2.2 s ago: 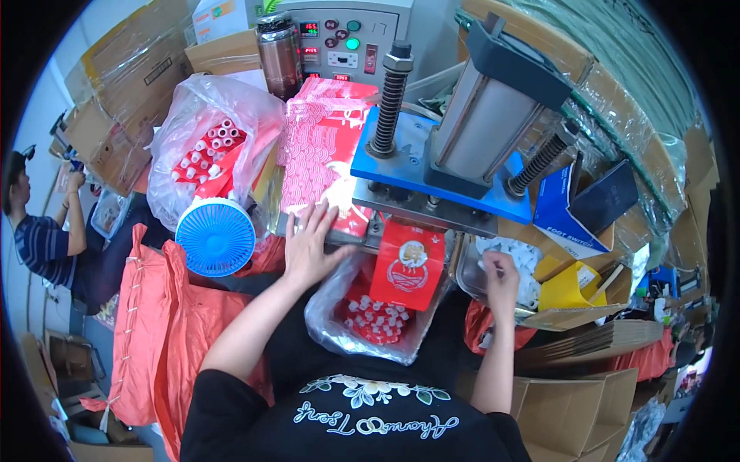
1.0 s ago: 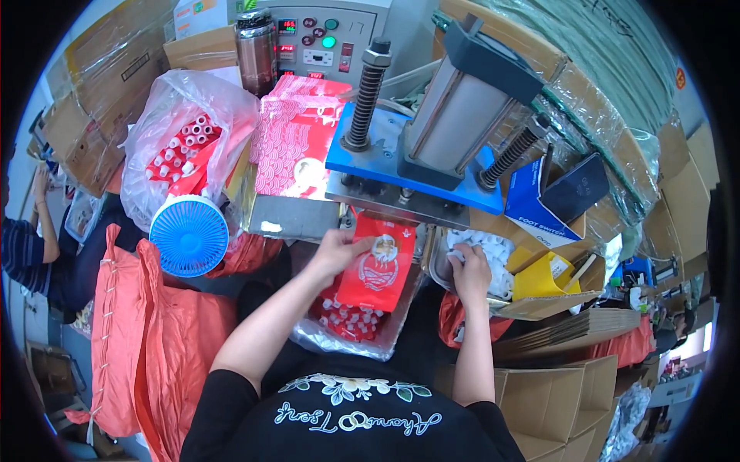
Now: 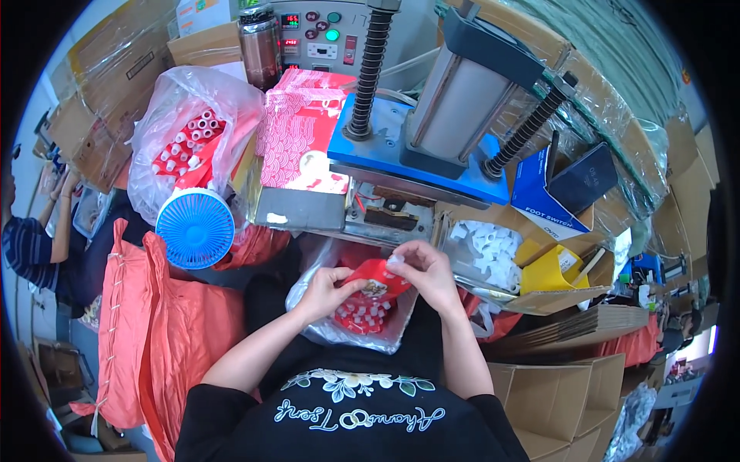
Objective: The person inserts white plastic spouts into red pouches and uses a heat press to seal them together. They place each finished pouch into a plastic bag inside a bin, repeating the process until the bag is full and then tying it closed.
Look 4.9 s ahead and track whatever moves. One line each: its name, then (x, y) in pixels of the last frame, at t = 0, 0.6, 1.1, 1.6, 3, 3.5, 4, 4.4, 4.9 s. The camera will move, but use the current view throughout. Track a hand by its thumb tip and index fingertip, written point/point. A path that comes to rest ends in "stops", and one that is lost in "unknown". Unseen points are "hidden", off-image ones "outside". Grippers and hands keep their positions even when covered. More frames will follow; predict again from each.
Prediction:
red printed pouch: (376, 281) (379, 253) (388, 250) hidden hidden hidden hidden hidden hidden
red printed pouch: (303, 155) (303, 155) (315, 219) (380, 264) hidden hidden hidden hidden hidden
red printed pouch: hidden hidden hidden hidden (378, 285) (384, 256) (387, 250) hidden hidden
red printed pouch: hidden hidden hidden hidden (298, 151) (298, 151) (302, 206) (370, 262) (372, 273)
white plastic spout: hidden (453, 236) (444, 243) (394, 231) hidden hidden hidden hidden hidden
left hand: (364, 284)/(362, 281) (365, 221)/(361, 214) (309, 236)/(312, 231) (369, 264)/(366, 265) (367, 285)/(366, 281) (379, 232)/(378, 236) (305, 234)/(301, 212) (352, 262)/(354, 258) (358, 268)/(362, 270)
right hand: (393, 267)/(396, 254) (453, 241)/(453, 229) (443, 247)/(448, 233) (413, 252)/(420, 230) (393, 267)/(390, 252) (471, 251)/(477, 239) (462, 249)/(462, 241) (472, 238)/(466, 241) (478, 240)/(474, 240)

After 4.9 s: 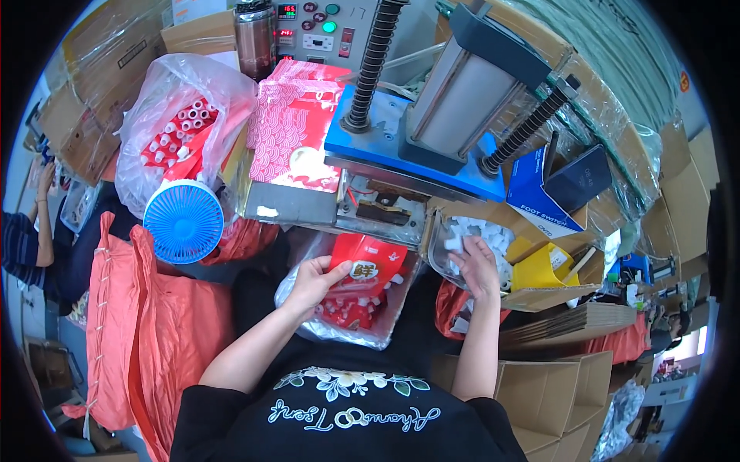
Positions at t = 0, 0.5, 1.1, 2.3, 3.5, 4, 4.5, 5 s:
red printed pouch: (364, 268) (295, 242) (293, 284) (358, 288) (379, 248) hidden hidden hidden
red printed pouch: (294, 150) (294, 150) (294, 150) (294, 150) (294, 150) (305, 209) (358, 271) (358, 273)
white plastic spout: (454, 244) (392, 272) hidden (382, 280) hidden hidden hidden hidden
white plastic spout: hidden hidden hidden hidden hidden (473, 246) (400, 263) (389, 278)
left hand: (349, 262)/(353, 265) (280, 241)/(286, 239) (279, 286)/(287, 287) (348, 292)/(348, 287) (305, 156)/(301, 135) (293, 231)/(300, 209) (348, 270)/(350, 267) (348, 281)/(345, 278)
right hand: (470, 236)/(466, 236) (396, 269)/(393, 262) (354, 264)/(358, 254) (380, 286)/(382, 271) (451, 264)/(460, 250) (486, 232)/(480, 224) (405, 271)/(402, 250) (395, 281)/(391, 265)

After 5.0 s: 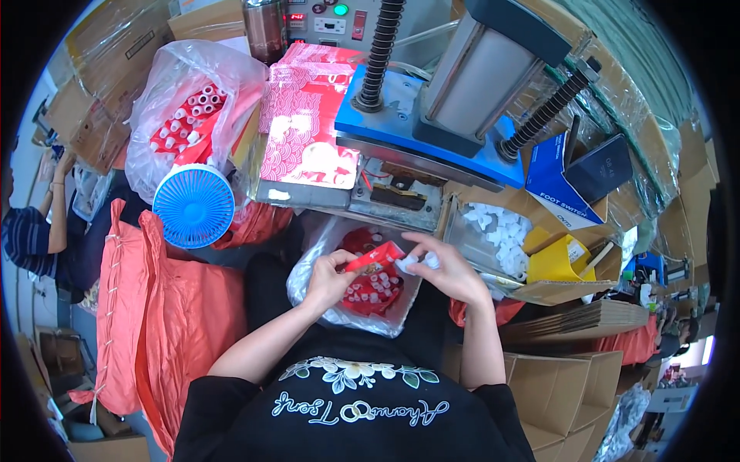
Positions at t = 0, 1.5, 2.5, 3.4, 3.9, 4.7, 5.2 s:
red printed pouch: (372, 259) (394, 230) hidden hidden hidden hidden hidden
red printed pouch: (308, 148) (324, 210) (387, 230) hidden hidden hidden hidden
red printed pouch: hidden hidden hidden (385, 255) (386, 231) hidden hidden
red printed pouch: hidden hidden hidden (307, 150) (307, 150) (376, 260) (391, 246)
white plastic spout: (430, 261) (456, 230) hidden hidden hidden hidden hidden
white plastic spout: hidden hidden hidden hidden (468, 223) (400, 243) (418, 231)
left hand: (362, 267)/(360, 263) (315, 227)/(319, 217) (378, 205)/(373, 204) (376, 250)/(373, 251) (373, 198)/(365, 205) (362, 263)/(364, 258) (381, 253)/(379, 247)
right hand: (410, 268)/(407, 251) (457, 230)/(454, 217) (492, 217)/(479, 211) (408, 239)/(411, 215) (464, 221)/(468, 214) (392, 243)/(405, 233) (406, 232)/(416, 229)

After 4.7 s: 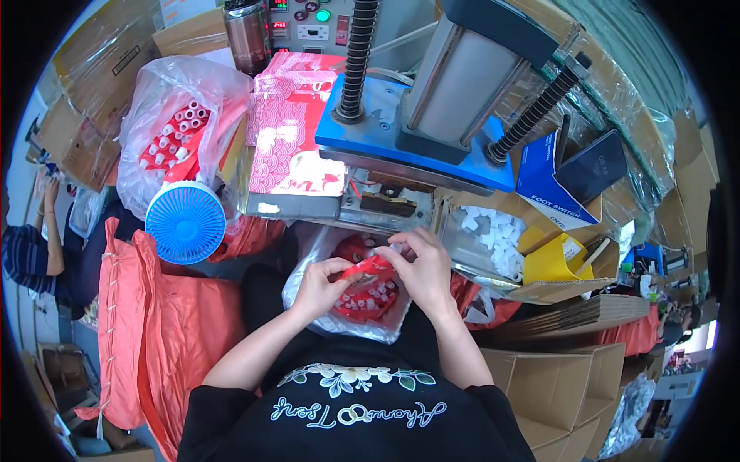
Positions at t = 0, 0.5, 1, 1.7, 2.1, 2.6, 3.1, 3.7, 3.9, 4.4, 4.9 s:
red printed pouch: (368, 269) (382, 255) (387, 240) (385, 237) hidden hidden hidden hidden hidden hidden hidden
red printed pouch: (294, 156) (294, 156) (294, 156) (317, 221) (372, 276) (386, 258) (380, 242) (384, 237) hidden hidden hidden
red printed pouch: hidden hidden hidden hidden (292, 156) (292, 156) (292, 156) (332, 225) (363, 259) (389, 238) (361, 232)
red printed pouch: hidden hidden hidden hidden hidden hidden hidden hidden (293, 158) (293, 158) (301, 187)
white plastic spout: (391, 251) (408, 238) hidden hidden hidden hidden hidden hidden hidden hidden hidden
white plastic spout: hidden hidden hidden (448, 229) (392, 248) (409, 229) hidden hidden hidden hidden hidden
white plastic spout: hidden hidden hidden hidden hidden hidden hidden (443, 231) (396, 250) hidden hidden
left hand: (355, 272)/(357, 266) (373, 261)/(371, 255) (382, 213)/(383, 221) (315, 240)/(318, 231) (365, 269)/(363, 265) (381, 252)/(378, 253) (372, 213)/(372, 217) (330, 241)/(331, 233) (358, 271)/(358, 266) (379, 214)/(380, 222) (303, 217)/(296, 183)
right hand: (383, 251)/(395, 241) (396, 240)/(407, 236) (473, 222)/(478, 214) (444, 232)/(448, 220) (394, 255)/(396, 241) (412, 242)/(417, 224) (469, 238)/(474, 230) (441, 235)/(444, 225) (394, 257)/(395, 243) (494, 240)/(505, 235) (441, 225)/(451, 216)

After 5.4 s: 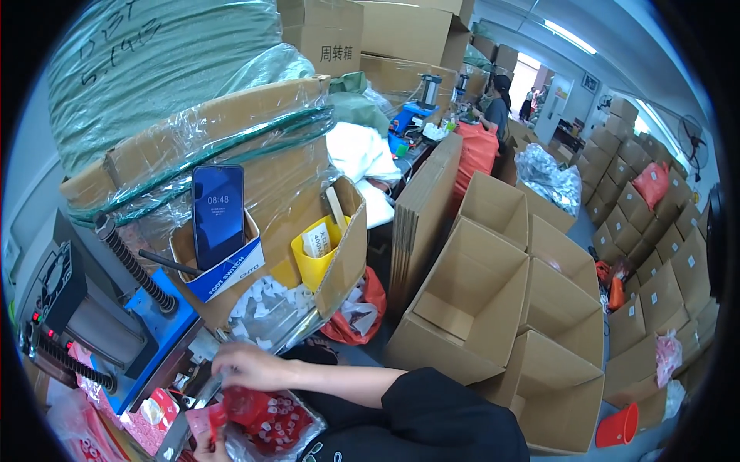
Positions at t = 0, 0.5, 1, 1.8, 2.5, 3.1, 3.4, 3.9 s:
red printed pouch: (208, 420) (220, 413) (220, 404) hidden hidden hidden hidden hidden
red printed pouch: hidden (141, 407) (166, 419) (209, 435) (243, 409) (228, 394) (233, 389) hidden
red printed pouch: hidden hidden hidden hidden (145, 416) (145, 416) (178, 425) (240, 421)
white plastic spout: hidden hidden hidden (224, 407) (236, 397) hidden hidden hidden
white plastic spout: hidden hidden hidden hidden hidden hidden (255, 336) (236, 399)
left hand: (219, 431)/(213, 424) (229, 410)/(234, 410) (194, 401)/(196, 397) (223, 438)/(219, 436) (247, 419)/(247, 418) (200, 389)/(208, 395) (200, 434)/(178, 426) (248, 428)/(243, 426)
right hand: (227, 385)/(219, 373) (230, 384)/(214, 358) (248, 369)/(244, 353) (231, 412)/(224, 403) (239, 401)/(231, 396) (252, 319)/(247, 308) (252, 332)/(243, 325) (237, 397)/(229, 389)

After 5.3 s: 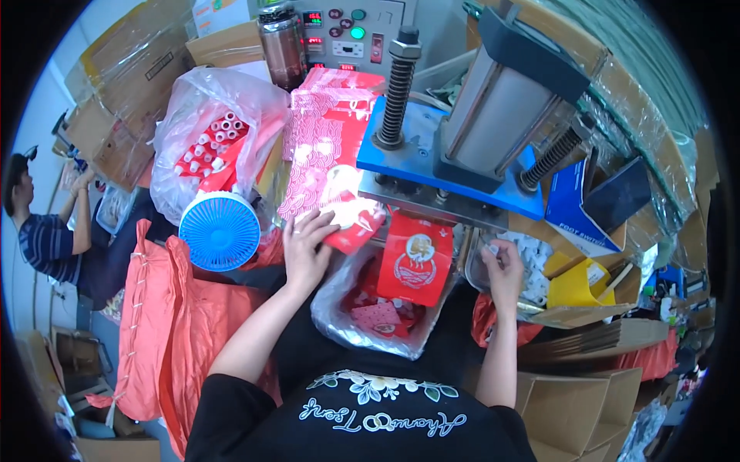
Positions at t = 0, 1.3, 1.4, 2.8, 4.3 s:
red printed pouch: (335, 211) (416, 258) (416, 258) hidden hidden
red printed pouch: hidden (330, 186) (332, 195) (412, 255) hidden
red printed pouch: hidden hidden hidden (323, 170) (413, 255)
left hand: (339, 244)/(333, 223) (352, 224)/(340, 191) (346, 233)/(337, 203) (355, 215)/(341, 187) (368, 208)/(357, 189)
right hand: (485, 249)/(490, 243) (495, 256)/(495, 246) (496, 256)/(498, 244) (502, 269)/(505, 258) (476, 273)/(482, 267)

